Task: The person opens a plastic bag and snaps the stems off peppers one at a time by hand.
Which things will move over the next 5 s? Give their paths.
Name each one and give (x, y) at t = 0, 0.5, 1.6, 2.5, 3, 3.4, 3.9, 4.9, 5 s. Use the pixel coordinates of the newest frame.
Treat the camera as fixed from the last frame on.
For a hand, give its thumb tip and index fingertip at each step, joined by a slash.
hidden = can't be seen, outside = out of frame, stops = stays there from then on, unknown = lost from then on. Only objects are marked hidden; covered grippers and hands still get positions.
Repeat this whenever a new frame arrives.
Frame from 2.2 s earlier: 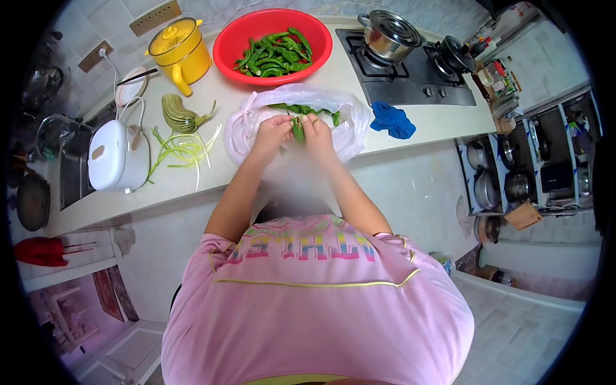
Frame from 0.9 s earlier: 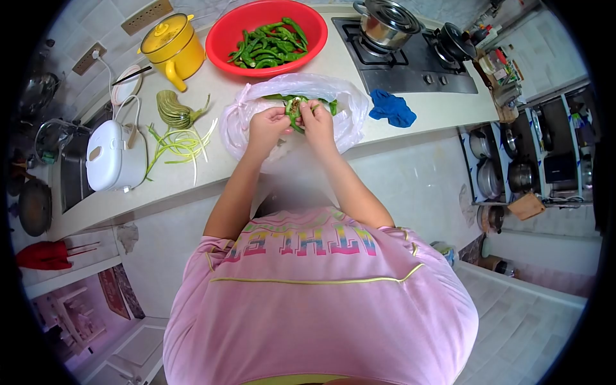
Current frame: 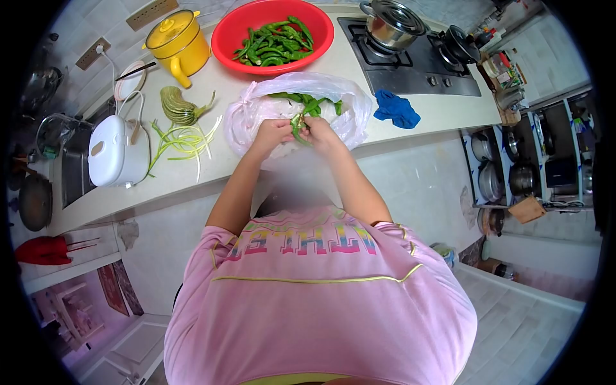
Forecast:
green pepper: (297, 129) (287, 121) (293, 123) (290, 126) (272, 128) (270, 122) (253, 136) (255, 144) (260, 141)
left hand: (290, 128)/(297, 125) (281, 123)/(288, 122) (287, 124)/(290, 118) (286, 123)/(288, 121) (268, 121)/(271, 119) (272, 126)/(270, 117) (250, 128)/(254, 122) (251, 138)/(255, 132) (257, 136)/(260, 129)
right hand: (302, 118)/(300, 122) (296, 111)/(296, 117) (295, 116)/(305, 117) (303, 121)/(306, 122) (310, 121)/(313, 120) (303, 130)/(306, 130) (311, 144)/(295, 143) (283, 203)/(287, 201) (283, 201)/(286, 197)

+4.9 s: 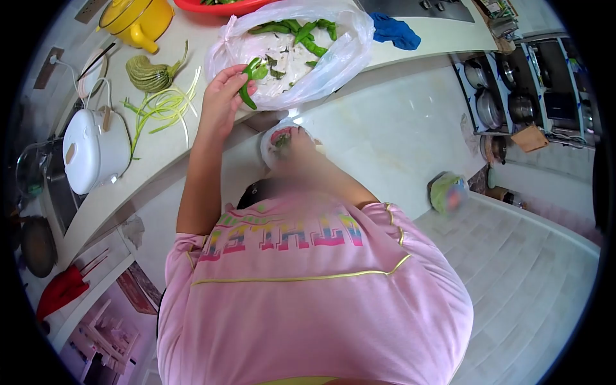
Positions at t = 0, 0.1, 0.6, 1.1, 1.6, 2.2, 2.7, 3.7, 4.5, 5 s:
green pepper: hidden hidden hidden (292, 56) (298, 47) (299, 66) (256, 61) (282, 57) (272, 58) (257, 54)
green pepper: hidden hidden hidden hidden hidden (306, 33) (301, 34) (294, 50) (283, 58) (267, 52)
curved green pepper: hidden hidden hidden hidden hidden hidden hidden hidden (318, 70) (318, 54)
left hand: (241, 75)/(244, 68) (248, 70)/(250, 64) outside (274, 51)/(275, 51) (307, 59)/(304, 57) (307, 76)/(302, 62) (277, 53)/(272, 54) (305, 63)/(299, 55) (290, 63)/(282, 60) (277, 51)/(273, 51)
right hand: (288, 147)/(291, 145) (287, 145)/(289, 141) (320, 107)/(318, 104) (316, 49)/(311, 47) (317, 39)/(309, 32) (304, 50)/(299, 57) (306, 37)/(301, 33) (303, 36)/(296, 46) (322, 59)/(330, 60) (310, 61)/(319, 58)

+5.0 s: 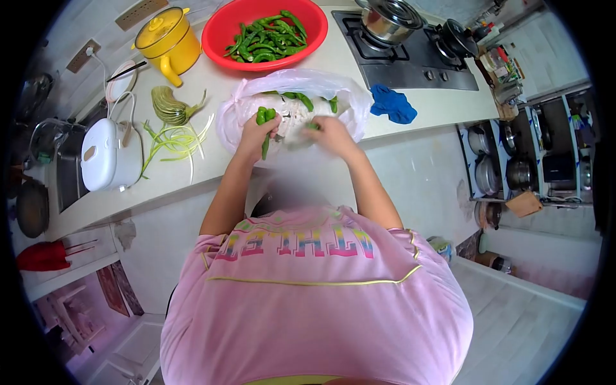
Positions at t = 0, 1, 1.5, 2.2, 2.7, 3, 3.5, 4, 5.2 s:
green pepper: (261, 118) (265, 120) (272, 119) (273, 117) (250, 126) (234, 137) (217, 137) hidden hidden
green pepper: (269, 118) (271, 122) (279, 120) (283, 118) (258, 127) (241, 139) (225, 140) hidden hidden
curved green pepper: (314, 125) (292, 114) (290, 125) (296, 115) (275, 136) (261, 149) (244, 148) (254, 39) hidden
short green pepper: hidden (332, 104) (332, 104) (332, 104) (332, 104) (332, 104) (332, 104) (332, 104) (298, 101)
left hand: (278, 119)/(275, 117) (277, 119)/(282, 119) (284, 117)/(292, 116) (295, 125)/(289, 115) (271, 134)/(271, 117) (250, 145)/(251, 126) (232, 137)/(237, 125) (226, 22)/(254, 23) (291, 98)/(300, 96)
right hand: (305, 132)/(314, 129) (276, 133)/(286, 138) (297, 109)/(294, 99) (307, 101)/(299, 107) (320, 111)/(311, 116) (306, 180)/(306, 187) (282, 192)/(285, 195) (308, 175)/(308, 173) (307, 96)/(304, 90)

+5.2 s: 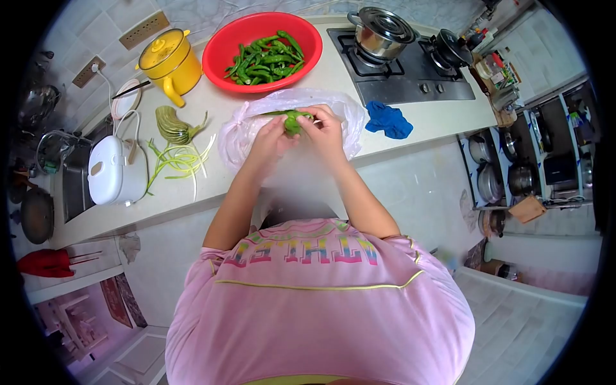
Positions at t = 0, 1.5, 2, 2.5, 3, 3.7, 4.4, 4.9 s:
short green pepper: (293, 122) (276, 156) (255, 164) (245, 178) (252, 178) (265, 179) (274, 154) (269, 150)
long green pepper: hidden (298, 120) (298, 120) (287, 114) (287, 143) (276, 156) stops
left hand: (286, 120)/(294, 117) (276, 150)/(278, 139) (249, 159)/(253, 153) (243, 164)/(248, 163) (273, 151)/(279, 150) (280, 162)/(284, 170) (284, 160)/(284, 154) (280, 154)/(281, 149)
right hand: (300, 118)/(298, 112) (314, 129)/(303, 132) (295, 210)/(298, 204) (291, 116)/(296, 111) (302, 156)/(303, 165) (272, 141)/(270, 146) (287, 126)/(282, 132) (299, 120)/(289, 124)

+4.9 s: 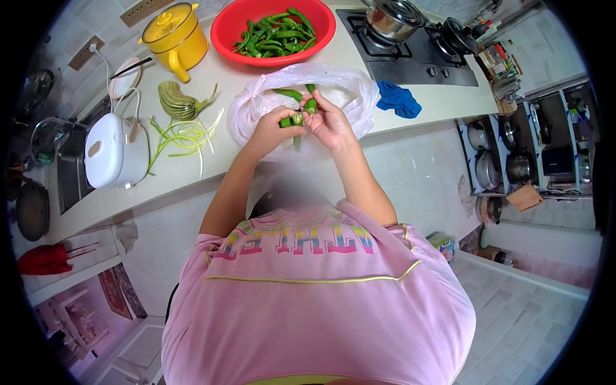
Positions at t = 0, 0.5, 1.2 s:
short green pepper: (286, 122) (268, 135) (265, 143)
long green pepper: (297, 128) (282, 121) (286, 125)
left hand: (300, 126)/(300, 121) (270, 113)/(281, 110) (274, 120)/(282, 126)
right hand: (319, 92)/(309, 95) (317, 167)/(315, 168) (299, 134)/(294, 135)

